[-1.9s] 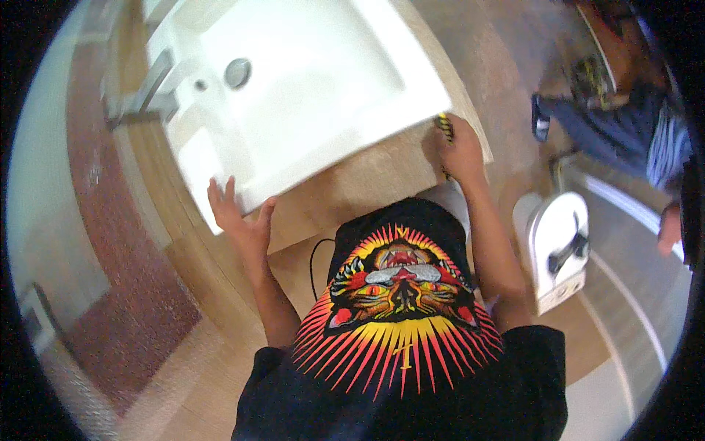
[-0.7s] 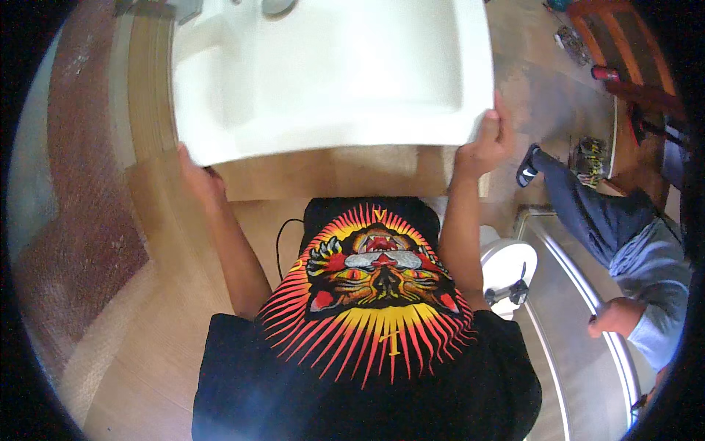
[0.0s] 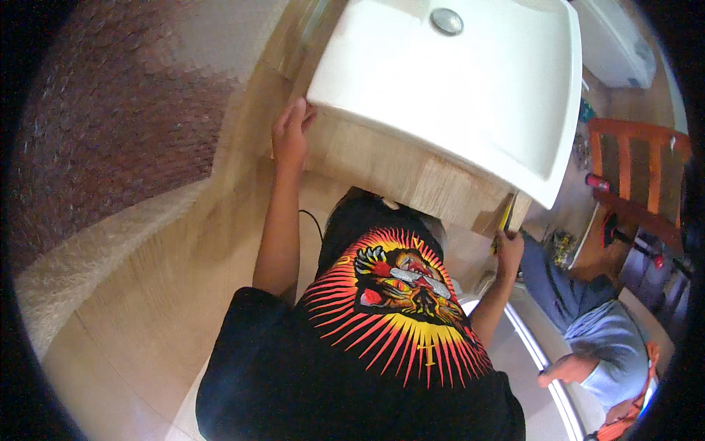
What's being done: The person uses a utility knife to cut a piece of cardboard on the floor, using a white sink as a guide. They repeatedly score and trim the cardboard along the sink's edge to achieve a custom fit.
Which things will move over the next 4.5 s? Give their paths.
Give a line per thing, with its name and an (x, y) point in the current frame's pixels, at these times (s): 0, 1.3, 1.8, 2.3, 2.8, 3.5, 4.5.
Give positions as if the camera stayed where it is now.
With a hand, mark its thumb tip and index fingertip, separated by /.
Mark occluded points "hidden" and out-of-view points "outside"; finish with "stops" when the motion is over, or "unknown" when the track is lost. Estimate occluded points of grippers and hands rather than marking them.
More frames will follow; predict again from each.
yellow and black utility knife: (506, 216) (280, 120) (291, 152) (307, 127) (300, 155) (324, 106) (323, 58)
left hand: (300, 104)/(309, 103) (290, 127)/(284, 124) (298, 171)/(297, 164) (314, 145)/(314, 143) (311, 147)/(305, 139) (315, 140)/(309, 133) (300, 133)/(294, 128)
right hand: (495, 232)/(506, 232) (382, 159)/(376, 149) (254, 83)/(234, 59) (232, 118)/(229, 88) (251, 156)/(265, 48) (282, 187)/(283, 77) (277, 172)/(282, 73)

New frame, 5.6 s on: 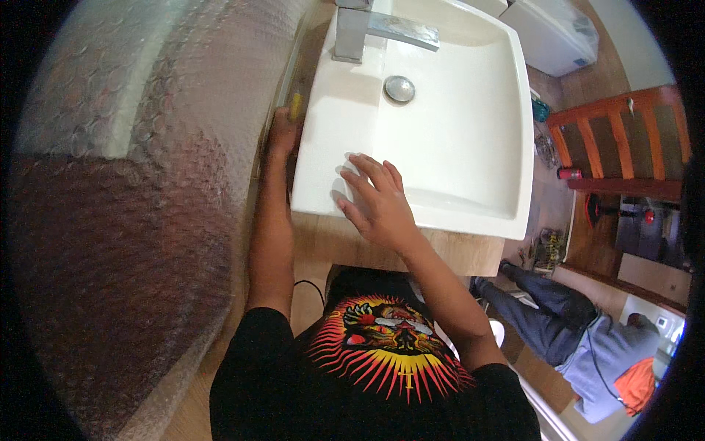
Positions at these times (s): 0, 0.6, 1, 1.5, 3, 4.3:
yellow and black utility knife: (295, 105) hidden hidden hidden hidden (300, 123)
left hand: (304, 112)/(295, 111) (312, 90)/(313, 81) (297, 179)/(299, 170) (305, 118)/(304, 112) (314, 103)/(314, 103) (299, 128)/(302, 132)

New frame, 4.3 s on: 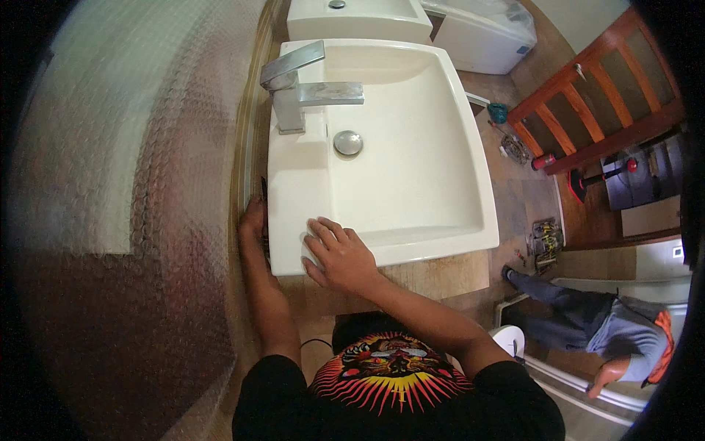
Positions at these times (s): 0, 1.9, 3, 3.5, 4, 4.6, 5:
yellow and black utility knife: (264, 195) hidden (270, 197) hidden hidden (279, 237) (271, 271)
left hand: (265, 201)/(269, 203) (266, 180)/(269, 181) (262, 209)/(263, 204) (267, 220)/(269, 215) (269, 222)/(271, 218) (277, 251)/(278, 247) (277, 258)/(277, 253)
right hand: (309, 260)/(311, 237) (309, 264)/(311, 242) (307, 242)/(306, 218) (307, 243)/(304, 219) (304, 242)/(303, 219) stops

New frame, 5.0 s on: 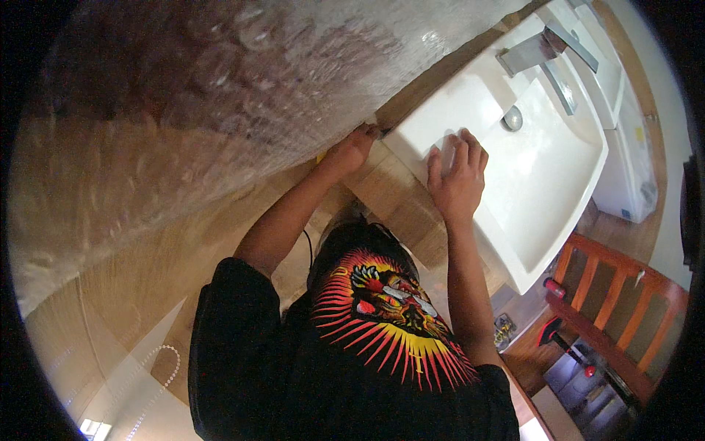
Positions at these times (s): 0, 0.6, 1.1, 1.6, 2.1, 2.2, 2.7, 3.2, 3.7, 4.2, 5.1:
yellow and black utility knife: (352, 140) (356, 140) (349, 140) (341, 139) (334, 139) (350, 142) (377, 148) (377, 164) (384, 170) (385, 185) (364, 142)
left hand: (371, 137)/(371, 132) (347, 147)/(350, 130) (404, 106)/(409, 85) (387, 127)/(395, 110) (357, 147)/(374, 132) (359, 148)/(372, 136) (369, 169)/(374, 149) (375, 169)/(372, 152) (386, 175)/(381, 161) (390, 190)/(380, 176) (346, 152)/(358, 136)
right hand: (438, 151)/(454, 139) (436, 152)/(453, 140) (433, 150)/(451, 136) (436, 151)/(454, 137) (435, 150)/(454, 137) (435, 150)/(454, 137) (439, 150)/(454, 139) (366, 196)/(366, 190) (377, 195)/(389, 184) (381, 211)/(393, 197) (351, 160)/(357, 152)

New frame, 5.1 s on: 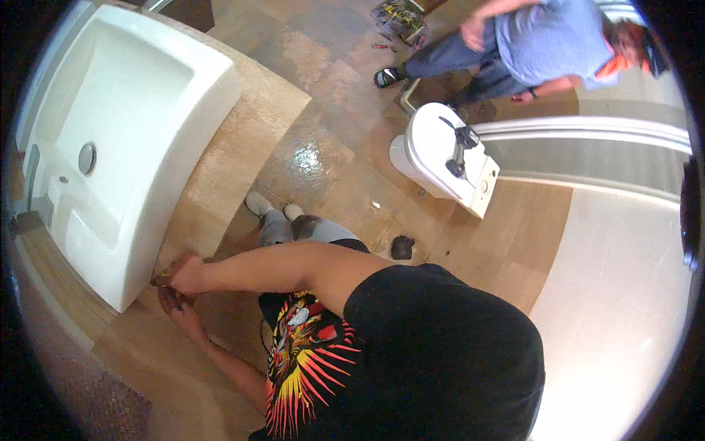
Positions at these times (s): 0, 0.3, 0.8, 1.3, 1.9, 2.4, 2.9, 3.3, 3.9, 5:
yellow and black utility knife: (164, 279) (164, 276) (171, 279) (168, 285) (173, 296) (179, 285) (181, 281) (184, 280) (166, 315) (171, 307)
left hand: (179, 293)/(164, 283) (187, 285)/(165, 278) (191, 289)/(164, 279) (187, 298)/(161, 287) (193, 307)/(166, 296) (197, 296)/(170, 285) (200, 293)/(172, 280) (206, 296)/(175, 280) (180, 324)/(158, 317) (179, 309)/(157, 300)
right hand: (181, 290)/(175, 283) (181, 281)/(181, 275) (183, 286)/(166, 269) (180, 295)/(161, 275) (187, 307)/(167, 285) (188, 296)/(171, 272) (192, 291)/(175, 269) (195, 291)/(177, 268) (177, 323)/(160, 304) (182, 315)/(162, 294)

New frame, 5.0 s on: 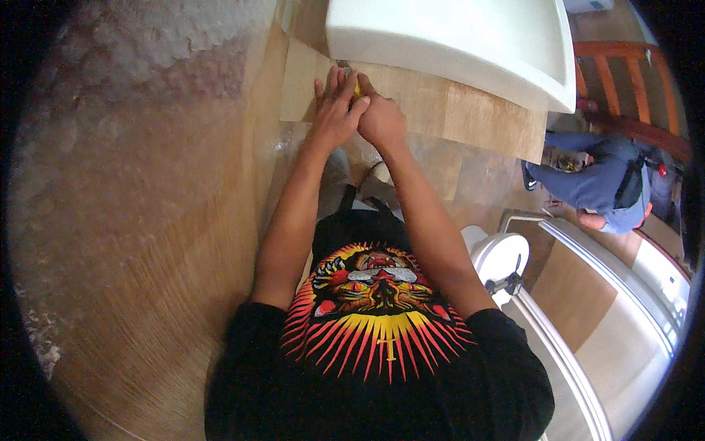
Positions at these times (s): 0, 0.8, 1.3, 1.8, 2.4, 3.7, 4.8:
yellow and black utility knife: (356, 88) (363, 86) (349, 97) (355, 85) (364, 86) (385, 82) (401, 30)
left hand: (368, 99)/(352, 71) (378, 106)/(368, 78) (353, 108)/(340, 85) (357, 98)/(345, 75) (363, 96)/(354, 71) (385, 95)/(375, 67) (399, 39)/(392, 27)
right hand: (355, 101)/(361, 75) (363, 108)/(374, 86) (355, 111)/(357, 82) (357, 102)/(364, 76) (361, 101)/(373, 81) (381, 99)/(394, 75) (402, 41)/(410, 27)

